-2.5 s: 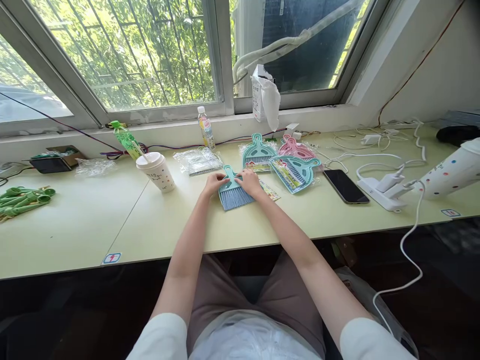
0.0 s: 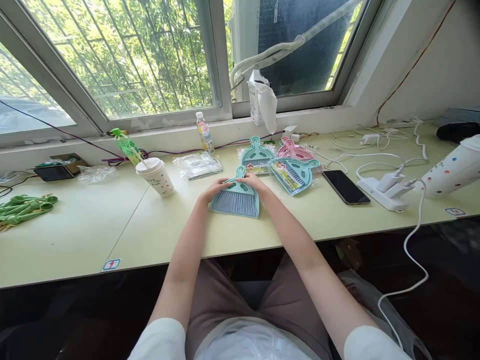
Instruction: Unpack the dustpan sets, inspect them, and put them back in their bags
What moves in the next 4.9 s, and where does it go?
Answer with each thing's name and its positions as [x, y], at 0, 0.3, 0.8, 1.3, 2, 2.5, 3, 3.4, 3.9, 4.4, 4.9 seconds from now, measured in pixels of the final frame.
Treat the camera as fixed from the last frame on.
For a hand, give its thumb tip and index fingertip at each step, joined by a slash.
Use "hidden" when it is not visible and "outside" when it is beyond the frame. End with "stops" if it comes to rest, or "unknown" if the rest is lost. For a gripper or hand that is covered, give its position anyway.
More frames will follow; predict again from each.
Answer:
teal dustpan and brush set: [237, 195] [237, 195] [238, 194] [238, 192] [228, 175] [226, 175] [224, 173] [224, 173] [227, 174] [227, 170] [230, 169]
colorful paper label card: hidden hidden hidden hidden [258, 187] [256, 195] [248, 194] [243, 196] [234, 183] [232, 180] [236, 176]
left hand: [234, 184]/[235, 185] [235, 184]/[236, 184] [235, 183]/[233, 176] [236, 184]/[237, 183] [221, 176]/[221, 175] [218, 175]/[218, 173] [216, 174]/[216, 170] [217, 174]/[214, 169] [221, 174]/[220, 173] [225, 179]/[220, 169] [230, 180]/[225, 168]
right hand: [233, 180]/[238, 181] [234, 182]/[239, 181] [236, 181]/[239, 180] [235, 179]/[238, 177] [256, 191]/[253, 182] [251, 193]/[249, 181] [245, 188]/[247, 181] [246, 187]/[247, 184] [239, 171]/[245, 173] [245, 172]/[248, 167] [238, 175]/[242, 167]

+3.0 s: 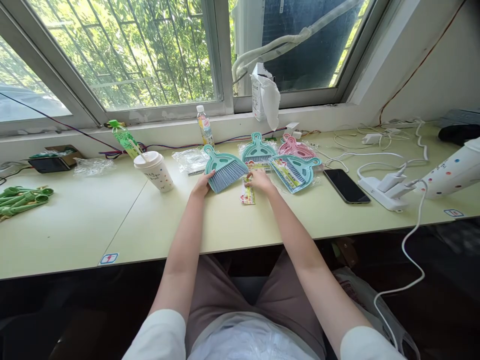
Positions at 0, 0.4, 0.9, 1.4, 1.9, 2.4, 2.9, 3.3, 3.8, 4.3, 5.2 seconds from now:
teal dustpan and brush set: [223, 169] [223, 169] [227, 170] [227, 167] [230, 165] [230, 165] [229, 164] [229, 164] [230, 168] stops
colorful paper label card: [247, 191] [242, 192] [234, 179] [232, 176] [236, 172] [237, 172] [236, 170] [237, 168] [237, 170] stops
left hand: [216, 170]/[215, 166] [216, 169]/[214, 165] [221, 170]/[220, 169] [225, 176]/[220, 165] [230, 176]/[225, 164] [227, 176]/[224, 164] [226, 175]/[222, 163] [200, 159]/[209, 161] [197, 175]/[203, 171] [193, 169]/[197, 168] [196, 177]/[199, 168]
right hand: [245, 184]/[247, 178] [245, 184]/[247, 181] [239, 168]/[245, 169] [245, 168]/[248, 164] [238, 171]/[242, 164] [238, 171]/[242, 168] [238, 171]/[241, 167] [238, 171]/[244, 166] [240, 173]/[244, 165] stops

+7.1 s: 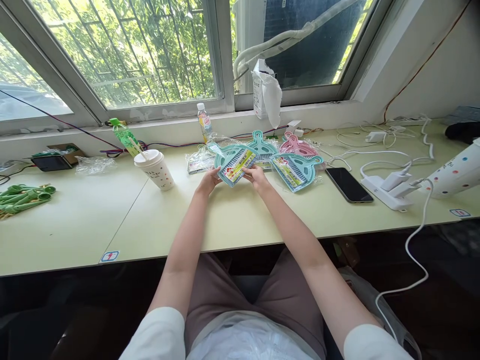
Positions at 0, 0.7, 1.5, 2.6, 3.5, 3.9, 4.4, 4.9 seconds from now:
teal dustpan and brush set: [233, 162] [231, 163] [237, 158] [238, 155] [240, 158] [239, 157] [233, 161] [226, 171]
colorful paper label card: [239, 165] [237, 166] [243, 162] [245, 159] [245, 162] [245, 161] [241, 164] [233, 173]
clear plastic bag: [218, 151] [222, 153] [229, 150] [231, 147] [234, 150] [233, 150] [226, 156] [211, 171]
left hand: [221, 168]/[223, 165] [221, 167]/[224, 167] [231, 164]/[237, 166] [237, 167]/[218, 155] [228, 167]/[233, 167] [230, 170]/[232, 172] [232, 172]/[233, 162] [227, 169]/[229, 165]
right hand: [242, 169]/[245, 165] [241, 169]/[243, 162] [246, 164]/[249, 159] [246, 163]/[249, 157] [244, 165]/[249, 159] [245, 165]/[249, 159] [239, 165]/[244, 161] [233, 173]/[234, 166]

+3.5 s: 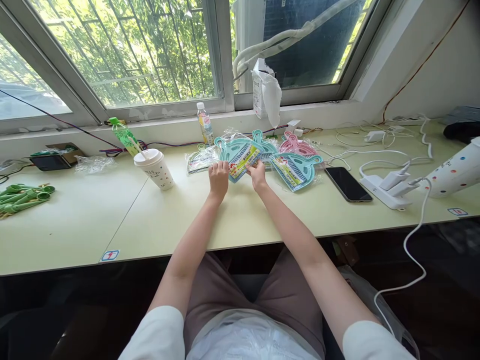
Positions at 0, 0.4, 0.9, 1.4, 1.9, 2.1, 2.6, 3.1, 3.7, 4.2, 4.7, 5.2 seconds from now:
teal dustpan and brush set: [239, 157] [239, 157] [233, 160] [226, 170] [225, 172] [223, 174] [222, 176] [223, 176] [224, 173] [224, 174] [225, 170] [234, 158]
colorful paper label card: [245, 161] [244, 161] [241, 163] [233, 172] [232, 173] [231, 175] [230, 176] [230, 176] [231, 174] [231, 174] [233, 171] [240, 161]
clear plastic bag: [233, 149] [232, 150] [226, 155] [211, 171] [211, 172] [210, 174] [209, 177] [210, 177] [213, 174] [214, 175] [216, 170] [231, 156]
left hand: [228, 166]/[232, 166] [229, 170]/[232, 171] [232, 171]/[233, 161] [227, 168]/[229, 164] [227, 168]/[227, 157] [225, 167]/[225, 156] [223, 165]/[225, 156] [224, 166]/[227, 160] [230, 166]/[227, 158] [232, 167]/[226, 156] [233, 164]/[227, 152] [223, 161]/[212, 160]
right hand: [244, 164]/[248, 158] [244, 164]/[248, 159] [239, 164]/[244, 160] [233, 173]/[234, 166] [232, 174]/[232, 166] [231, 175]/[230, 167] [230, 176]/[229, 167] [230, 175]/[229, 168] [230, 172]/[231, 165] [231, 174]/[231, 165] [233, 171]/[234, 164] [243, 163]/[247, 159]

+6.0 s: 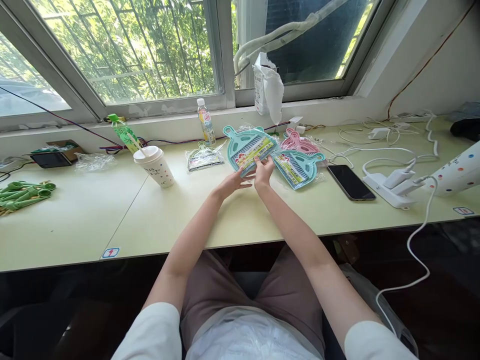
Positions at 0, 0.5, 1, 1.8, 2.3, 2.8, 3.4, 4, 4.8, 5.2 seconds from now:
teal dustpan and brush set: [249, 149] [242, 151] [245, 149] [255, 148] [243, 155] [243, 157] [240, 156] [239, 154] [231, 150] [227, 155]
colorful paper label card: [253, 153] [248, 155] [250, 154] [260, 153] [247, 160] [247, 162] [244, 161] [244, 159] [236, 156] [230, 158]
clear plastic bag: [248, 149] [242, 151] [245, 149] [255, 148] [243, 157] [243, 159] [240, 158] [240, 156] [231, 151] [227, 155]
left hand: [244, 165]/[253, 164] [233, 161]/[240, 158] [241, 163]/[248, 159] [258, 180]/[263, 173] [236, 165]/[236, 162] [239, 167]/[237, 163] [237, 167]/[234, 163] [236, 168]/[232, 161] [226, 164]/[223, 158] [214, 167]/[216, 164]
right hand: [256, 154]/[260, 150] [250, 158]/[254, 153] [253, 157]/[256, 151] [263, 154]/[266, 152] [249, 164]/[254, 158] [249, 165]/[253, 159] [243, 167]/[251, 160] [246, 165]/[251, 161] [256, 158]/[254, 155] [245, 158]/[249, 147]

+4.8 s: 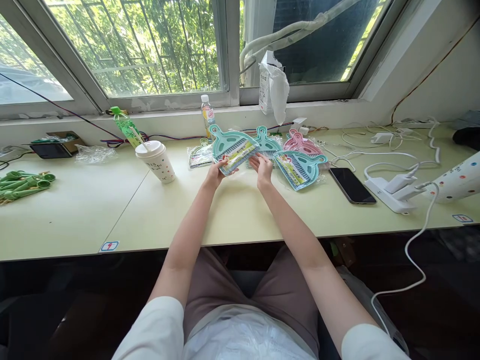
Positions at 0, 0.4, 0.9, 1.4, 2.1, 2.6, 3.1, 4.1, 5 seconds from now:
teal dustpan and brush set: [233, 148] [229, 153] [232, 159] [237, 155] [242, 159] [244, 158] [247, 152] [244, 150] [236, 154]
colorful paper label card: [239, 154] [232, 156] [234, 162] [239, 160] [245, 163] [246, 165] [249, 160] [244, 160] [237, 165]
clear plastic bag: [233, 149] [229, 153] [232, 159] [237, 156] [242, 160] [244, 160] [247, 154] [244, 151] [236, 155]
left hand: [227, 162]/[225, 156] [216, 164]/[217, 161] [222, 166]/[225, 163] [230, 175]/[232, 169] [244, 175]/[236, 164] [241, 177]/[237, 161] unknown
right hand: [258, 158]/[256, 154] [247, 156]/[252, 146] [251, 155]/[251, 153] [255, 152]/[252, 151] [263, 152]/[259, 153] [262, 154]/[265, 146] [266, 154]/[263, 152] [262, 155]/[263, 151] [245, 160]/[254, 151]

